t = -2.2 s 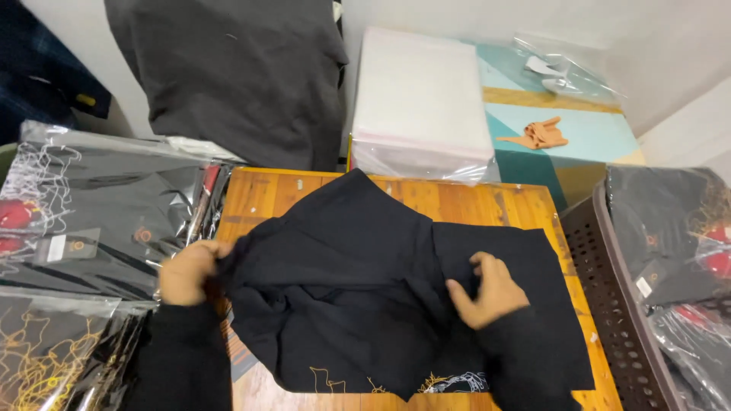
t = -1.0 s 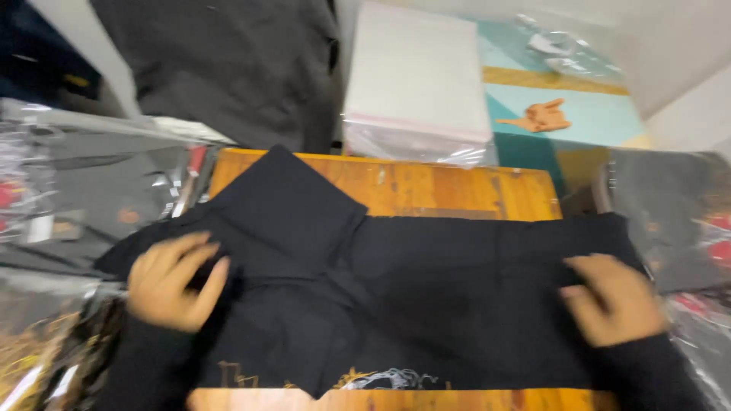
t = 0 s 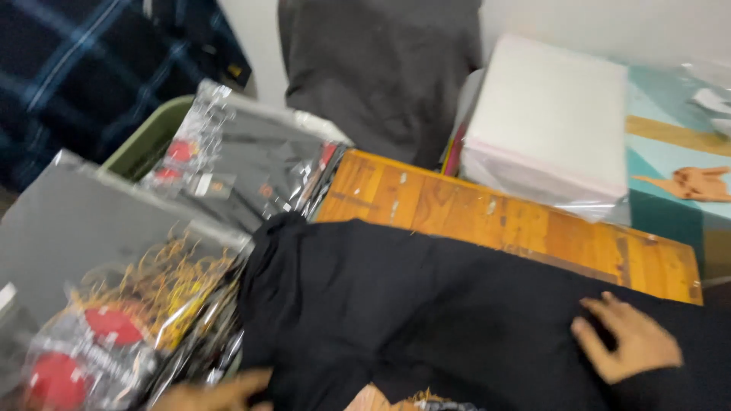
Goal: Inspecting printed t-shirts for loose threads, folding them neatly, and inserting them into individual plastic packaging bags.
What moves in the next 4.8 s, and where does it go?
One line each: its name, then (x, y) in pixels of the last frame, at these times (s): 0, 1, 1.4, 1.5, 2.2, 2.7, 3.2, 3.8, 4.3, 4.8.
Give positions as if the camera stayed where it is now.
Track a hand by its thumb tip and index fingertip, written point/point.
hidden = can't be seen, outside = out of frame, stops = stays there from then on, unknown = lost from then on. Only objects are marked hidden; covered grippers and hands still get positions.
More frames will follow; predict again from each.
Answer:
black printed t-shirt: (457, 322) (468, 333) (467, 341) (468, 334) (487, 301) (485, 305) (481, 302) (486, 302) (480, 302) (492, 300)
left hand: (265, 399)/(268, 367) (342, 259)/(351, 255) (338, 270)/(351, 262) (327, 236)/(334, 231) (322, 188)/(311, 162) (337, 200)/(356, 192) (331, 186)/(338, 174) (327, 171)/(333, 157) (329, 166)/(340, 154) (385, 217)/(390, 193)
right hand: (578, 325)/(591, 300) (626, 333)/(640, 300) (634, 334)/(643, 325) (640, 332)/(647, 332) (653, 301)/(666, 299) (646, 301)/(658, 300) (642, 305)/(652, 305) (652, 305)/(661, 304) (646, 303)/(654, 303) (618, 321)/(623, 284)

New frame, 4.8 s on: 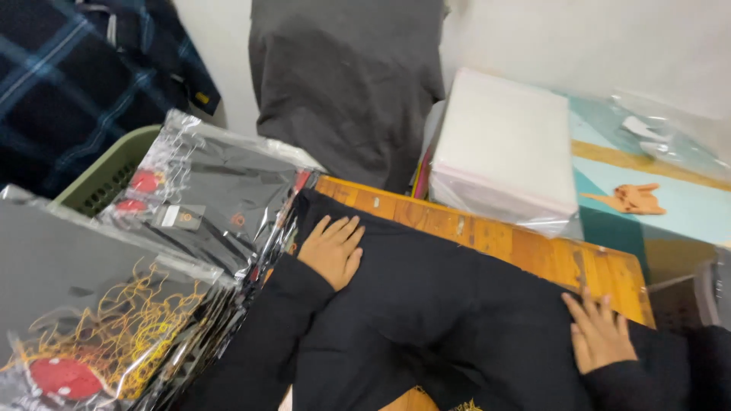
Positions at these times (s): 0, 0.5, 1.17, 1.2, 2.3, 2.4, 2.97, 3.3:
black printed t-shirt: (468, 322) (459, 359) (448, 361) (449, 360) (444, 357) (445, 357) (458, 371) (455, 368)
left hand: (356, 247)/(360, 223) (356, 328)/(339, 275) (296, 262)/(297, 238) (297, 260)/(300, 235) (298, 250)/(303, 237) (294, 243)/(297, 228) (294, 250)/(301, 234) (328, 279)/(325, 242)
right hand: (584, 329)/(584, 293) (607, 374)/(606, 341) (618, 369)/(614, 335) (617, 367)/(613, 336) (550, 350)/(551, 313) (550, 349)/(551, 313) (545, 353)/(551, 312) (543, 350)/(551, 311)

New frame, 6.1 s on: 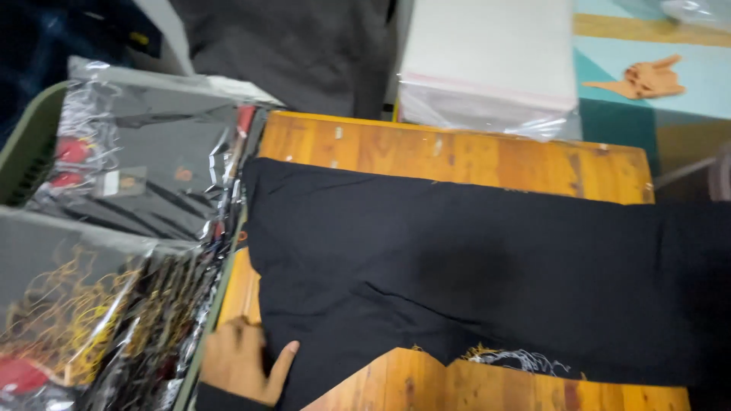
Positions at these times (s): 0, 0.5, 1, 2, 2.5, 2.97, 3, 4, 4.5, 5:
black printed t-shirt: (480, 277) (459, 285) (466, 283) (444, 286) (436, 271) (431, 265) (431, 265) (426, 293) (436, 304) (436, 277)
left hand: (291, 343)/(262, 338) (277, 361)/(266, 320) (304, 208)/(287, 189) (275, 333)/(243, 311) (229, 317)/(209, 295) (237, 296)/(225, 268) (240, 297)/(223, 265) (248, 356)/(241, 317) (242, 287)/(235, 262) (266, 230)/(260, 221)

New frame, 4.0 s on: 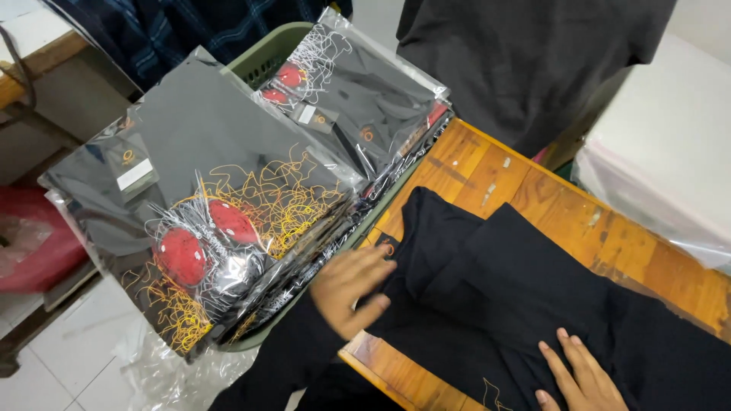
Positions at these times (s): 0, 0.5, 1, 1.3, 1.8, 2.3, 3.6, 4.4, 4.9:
black printed t-shirt: (548, 337) (575, 352) (550, 327) (550, 329) (558, 333) (595, 355) (628, 359) (614, 375) (620, 368)
left hand: (379, 302)/(389, 268) (403, 244)/(410, 221) (412, 206)/(414, 196) (413, 199)/(426, 184) (409, 185)/(418, 181) (456, 353)/(475, 281) (499, 320)/(480, 313) (490, 246)/(504, 219) (509, 279)/(519, 239)
right hand: (537, 395)/(546, 351) (560, 377)/(567, 342) (540, 265)/(558, 251) (563, 299)/(566, 306) (518, 395)/(506, 383) (581, 289)/(600, 261) (614, 410)/(629, 402) (597, 337)/(602, 316) (591, 338)/(632, 314)

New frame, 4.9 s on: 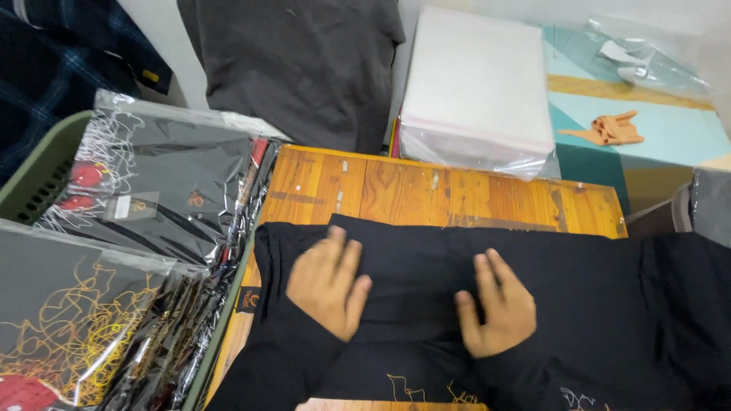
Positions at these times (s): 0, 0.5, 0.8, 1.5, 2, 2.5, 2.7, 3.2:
black printed t-shirt: (480, 314) (480, 316) (475, 316) (475, 311) (465, 311) (463, 314) (451, 310) (438, 302)
left hand: (366, 282)/(355, 242) (330, 281)/(315, 256) (318, 278)/(320, 247) (321, 329)/(319, 292) (373, 387)/(365, 330) (374, 407)/(355, 370) (372, 356)/(357, 304) (298, 330)/(296, 276)
right hand: (458, 296)/(474, 260) (463, 298)/(482, 267) (482, 296)/(496, 267) (500, 325)/(486, 286) (364, 274)/(357, 254) (378, 268)/(379, 230) (400, 315)/(405, 268) (722, 330)/outside

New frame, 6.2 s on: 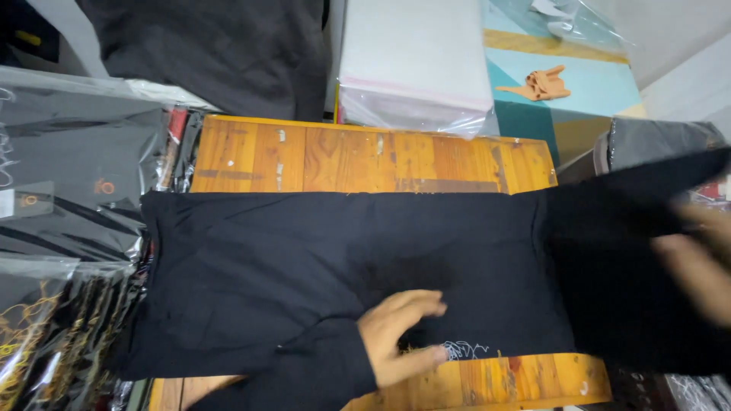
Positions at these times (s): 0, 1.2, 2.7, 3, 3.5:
black printed t-shirt: (400, 280) (338, 284) (411, 289) (287, 286) (273, 281)
left hand: (437, 356)/(438, 311) (419, 321)/(411, 257) (384, 290)/(395, 252) (206, 233)/(237, 219) (192, 271)/(161, 232)
right hand: (668, 246)/(674, 206) (484, 264)/(500, 225) (556, 282)/(554, 270) (226, 322)/(225, 304) (308, 324)/(310, 271)

